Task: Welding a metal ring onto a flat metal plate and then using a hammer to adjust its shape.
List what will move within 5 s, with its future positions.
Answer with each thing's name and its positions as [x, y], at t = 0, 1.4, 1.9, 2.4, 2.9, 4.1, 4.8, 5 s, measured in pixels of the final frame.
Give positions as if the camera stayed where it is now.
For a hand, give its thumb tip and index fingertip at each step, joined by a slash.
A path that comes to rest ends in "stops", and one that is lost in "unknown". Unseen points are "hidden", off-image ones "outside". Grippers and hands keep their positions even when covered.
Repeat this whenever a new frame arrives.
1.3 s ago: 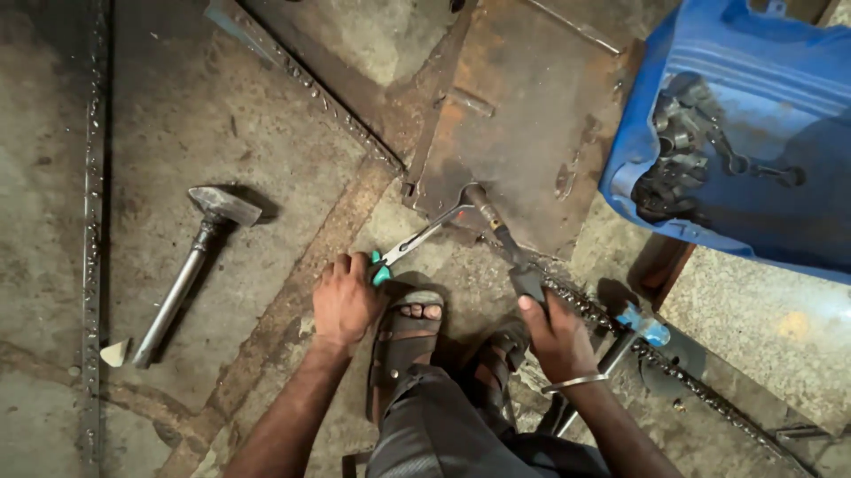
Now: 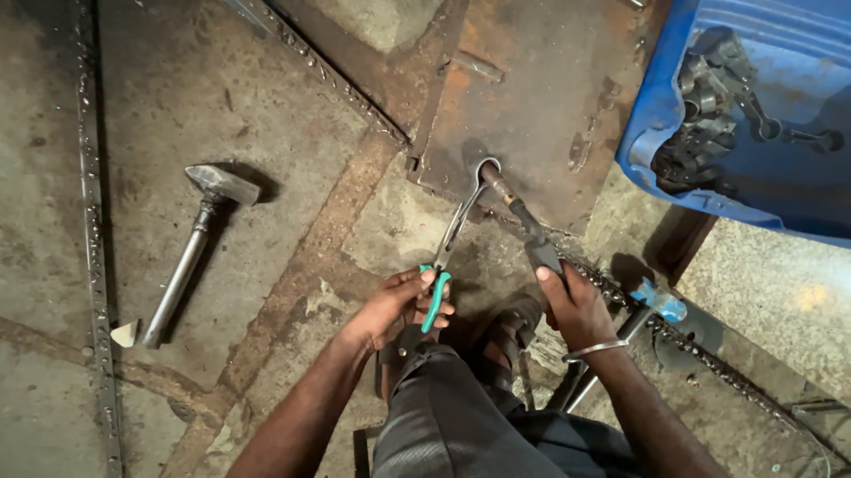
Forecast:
green-handled pliers: [437, 272] [443, 260] [411, 184] [386, 116] [392, 112] [434, 246] [457, 263] [455, 267]
metal ring clamp: [484, 178] [475, 158] [468, 68] [470, 38] [464, 30] [503, 153] [502, 166] [499, 174]
welding torch: [531, 228] [601, 277] [601, 277] [601, 277] [601, 277] [601, 277] [579, 269] [588, 282]
blue-headed hammer: [632, 328] [635, 320] [650, 323] [533, 201] [546, 64] [619, 293] [621, 301] [621, 301]
left hand: [428, 274]/[444, 282] [449, 277]/[454, 276] [421, 208]/[412, 204] [382, 143]/[374, 147] [383, 139]/[372, 136] [438, 270]/[435, 270] [459, 281]/[457, 289] [456, 286]/[458, 293]
right hand: [544, 273]/[546, 284] [622, 323]/[651, 343] [611, 327]/[613, 328] [523, 241]/[533, 251] [541, 108]/[530, 137] [615, 314]/[635, 315] [532, 292]/[567, 297] [540, 291]/[570, 286]

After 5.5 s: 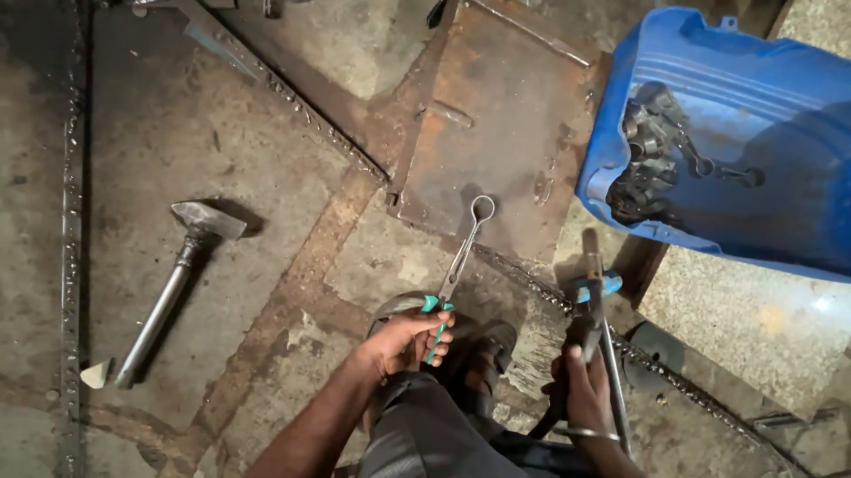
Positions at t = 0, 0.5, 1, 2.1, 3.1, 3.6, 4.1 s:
welding torch: [592, 303] [534, 284] [532, 283] [531, 284] [543, 275] [607, 296] [574, 284]
right hand: [573, 346]/[567, 347] [563, 335]/[565, 363] [549, 328]/[550, 355] [547, 324]/[543, 349] [562, 321]/[556, 341] [583, 323]/[574, 339] [546, 312]/[570, 315]

